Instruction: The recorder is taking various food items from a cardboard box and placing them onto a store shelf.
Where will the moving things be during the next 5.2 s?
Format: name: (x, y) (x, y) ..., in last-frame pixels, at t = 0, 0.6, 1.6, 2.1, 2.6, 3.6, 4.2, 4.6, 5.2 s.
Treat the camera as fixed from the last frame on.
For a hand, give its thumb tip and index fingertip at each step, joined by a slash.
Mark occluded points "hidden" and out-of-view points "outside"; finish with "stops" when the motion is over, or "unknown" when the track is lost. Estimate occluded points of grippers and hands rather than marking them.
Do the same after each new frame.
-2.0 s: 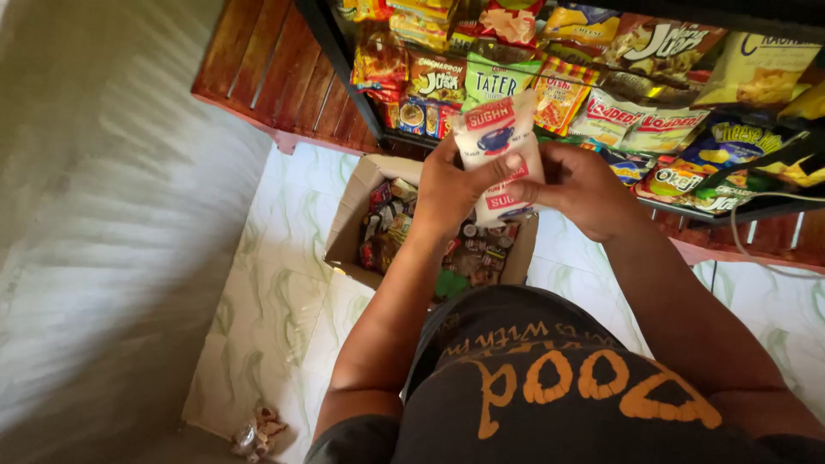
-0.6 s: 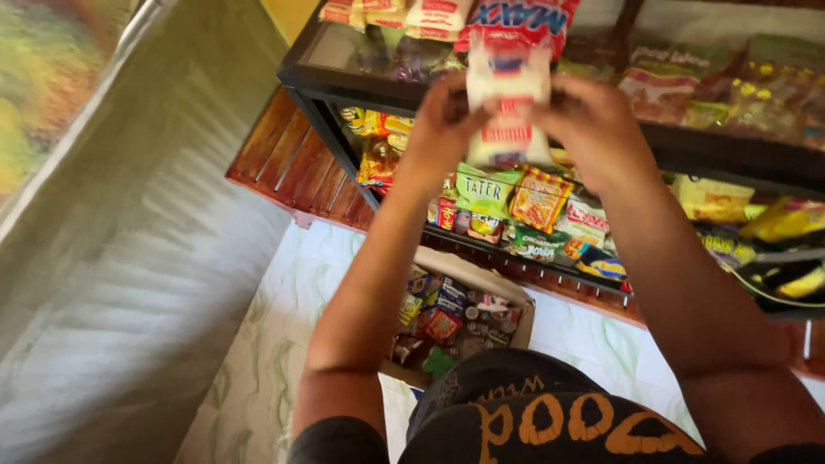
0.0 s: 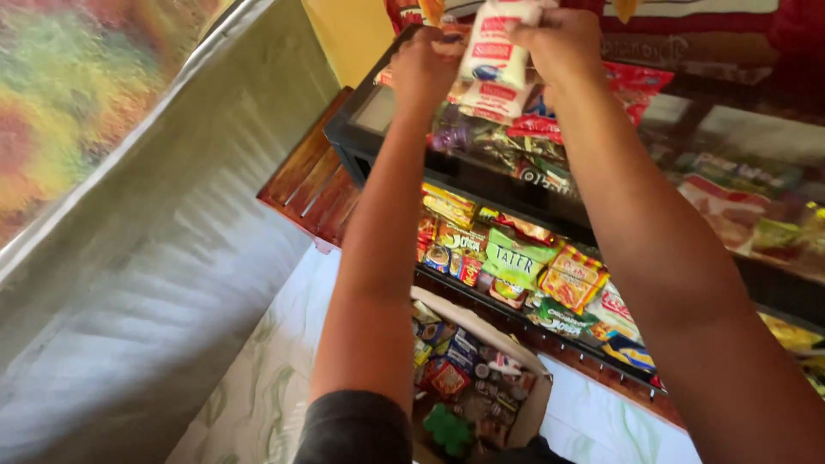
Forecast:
white sugar bag: (500, 45) (475, 49) (453, 83) (463, 87) hidden hidden hidden hidden hidden
brown sugar bag: hidden hidden hidden hidden hidden (457, 405) (452, 413) (429, 383) (428, 364)
left hand: (457, 52)/(438, 30) (432, 38)/(421, 21) (432, 47)/(409, 25) unknown
right hand: (509, 25)/(509, 22) (481, 36)/(485, 32) (465, 61)/(480, 40) (472, 82)/(477, 80) (440, 260)/(451, 264) (475, 423)/(473, 418) (451, 407)/(453, 403) (437, 392)/(442, 380) (431, 395)/(441, 368)

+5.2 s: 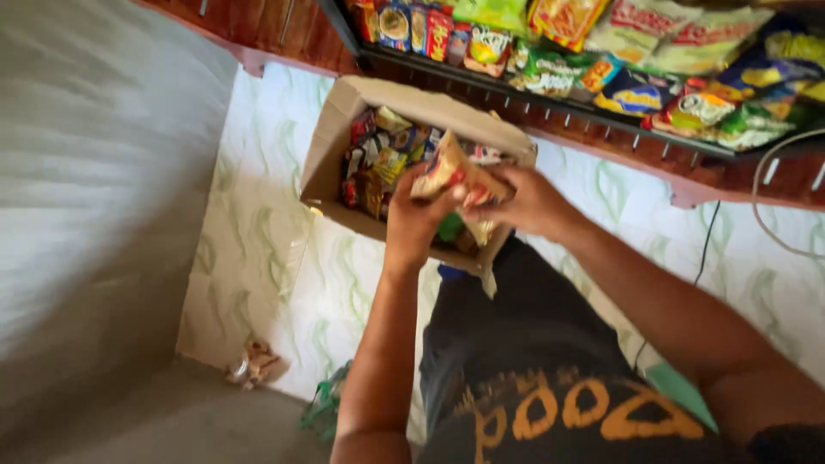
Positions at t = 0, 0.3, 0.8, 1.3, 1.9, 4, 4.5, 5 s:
brown sugar bag: (462, 184) (494, 177) (525, 156) (527, 113) (584, 80) outside hidden hidden
left hand: (456, 187)/(441, 167) (494, 179)/(474, 153) (535, 148)/(509, 116) (542, 150)/(507, 88) (589, 95)/(565, 33) outside unknown
right hand: (469, 219)/(470, 182) (511, 205)/(502, 170) (538, 186)/(532, 146) (543, 173)/(549, 141) (581, 146)/(584, 104) outside unknown

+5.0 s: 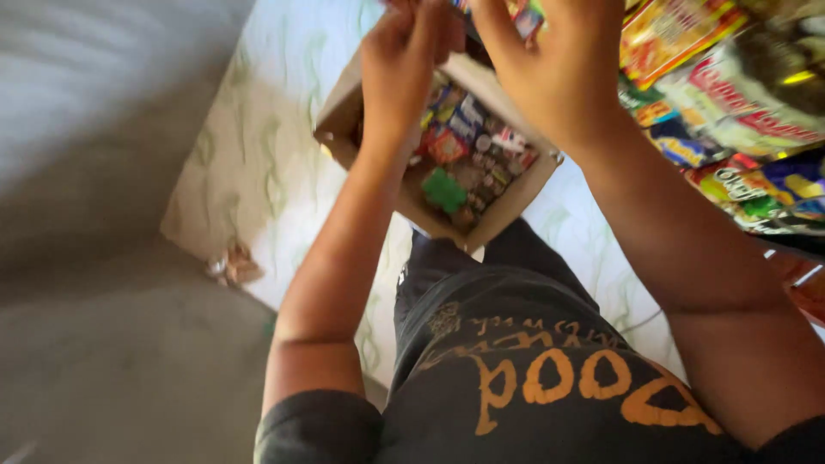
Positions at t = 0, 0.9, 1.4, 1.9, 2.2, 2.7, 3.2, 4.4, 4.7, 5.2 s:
white sugar bag: (509, 139) (509, 139) (498, 145) (493, 147) (473, 131) (478, 109) (515, 38) outside outside outside
left hand: outside/(445, 33) (459, 140)/(461, 141) (479, 123)/(481, 121) (471, 129)/(472, 138) (467, 110)/(465, 106) (466, 106)/(460, 61) (502, 42)/outside outside outside outside
right hand: (485, 20)/(487, 15) (509, 157)/(510, 152) (501, 137)/(509, 136) (490, 140)/(499, 140) (474, 144)/(487, 131) (475, 132)/(482, 99) (535, 36)/(542, 3) outside outside outside

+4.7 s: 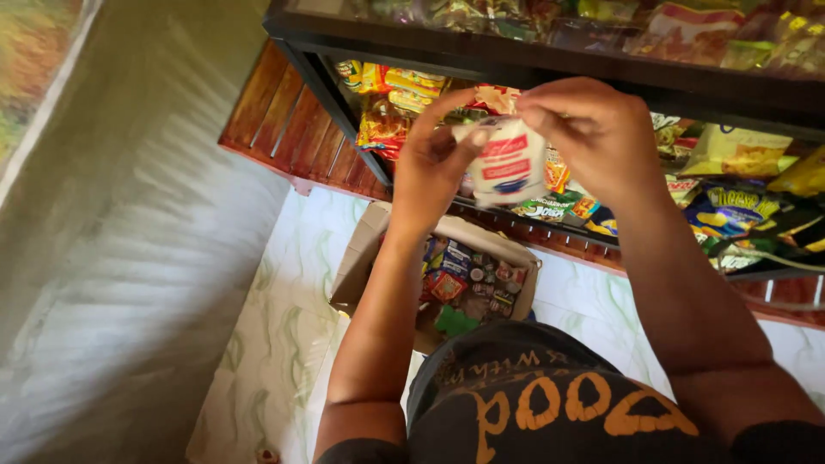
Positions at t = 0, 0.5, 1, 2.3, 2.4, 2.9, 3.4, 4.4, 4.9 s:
white sugar bag: (504, 162) (515, 153) (525, 174) (497, 146) (497, 150) (525, 34) outside outside hidden
left hand: (487, 136)/(481, 111) (495, 150)/(479, 100) (513, 207)/(512, 187) (501, 186)/(490, 163) (497, 177)/(485, 150) (508, 66)/(489, 25) outside outside (389, 5)/outside
right hand: (529, 122)/(521, 111) (548, 99)/(542, 94) (525, 130)/(506, 121) (511, 184)/(506, 154) (510, 185)/(507, 154) (544, 58)/(544, 36) outside outside outside

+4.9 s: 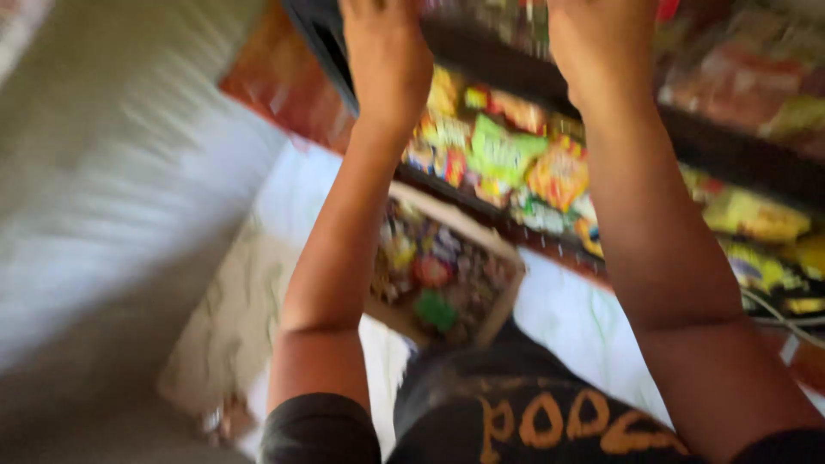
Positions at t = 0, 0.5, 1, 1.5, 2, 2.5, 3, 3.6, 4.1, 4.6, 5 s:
brown sugar bag: (498, 272) (498, 272) (498, 272) (482, 270) (433, 267) (425, 247) (440, 227) (437, 196) (454, 161) (468, 128) (456, 130)
left hand: (412, 12)/outside (422, 232)/(418, 233) (448, 274)/(447, 274) (459, 261)/(461, 267) (437, 264)/(433, 268) (418, 241)/(410, 221) (430, 221)/(433, 199) (431, 198)/(402, 148) (450, 179)/(447, 178) (448, 169)/(446, 147) (432, 170)/(435, 145)
right hand: outside (449, 222)/(446, 219) (467, 290)/(466, 288) (485, 273)/(491, 270) (437, 280)/(442, 261) (427, 279)/(428, 268) (449, 252)/(443, 230) (442, 199)/(449, 181) (448, 184)/(466, 129) (461, 161)/(482, 109) (459, 148)/(467, 110)

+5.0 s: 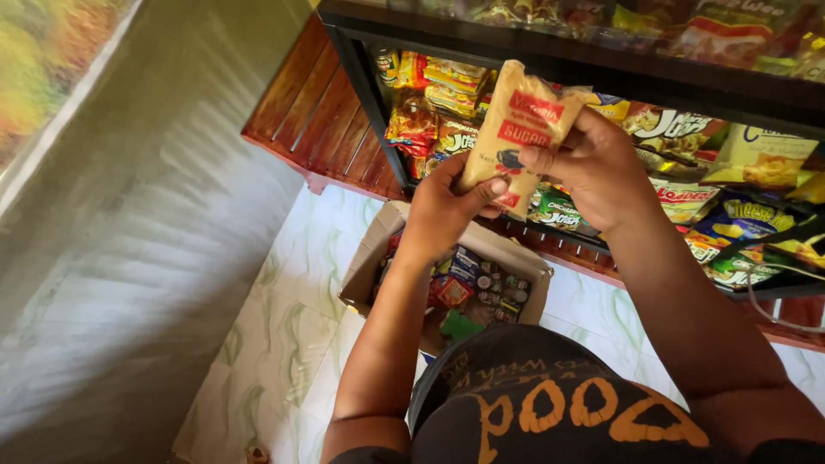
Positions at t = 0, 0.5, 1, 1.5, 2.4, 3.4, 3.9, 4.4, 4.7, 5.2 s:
brown sugar bag: (521, 139) (510, 107) outside outside outside outside hidden hidden hidden hidden
left hand: (502, 182)/(495, 157) (508, 133)/(504, 115) outside outside outside outside unknown
right hand: (529, 157)/(532, 118) (567, 23)/(570, 9) outside outside outside outside unknown

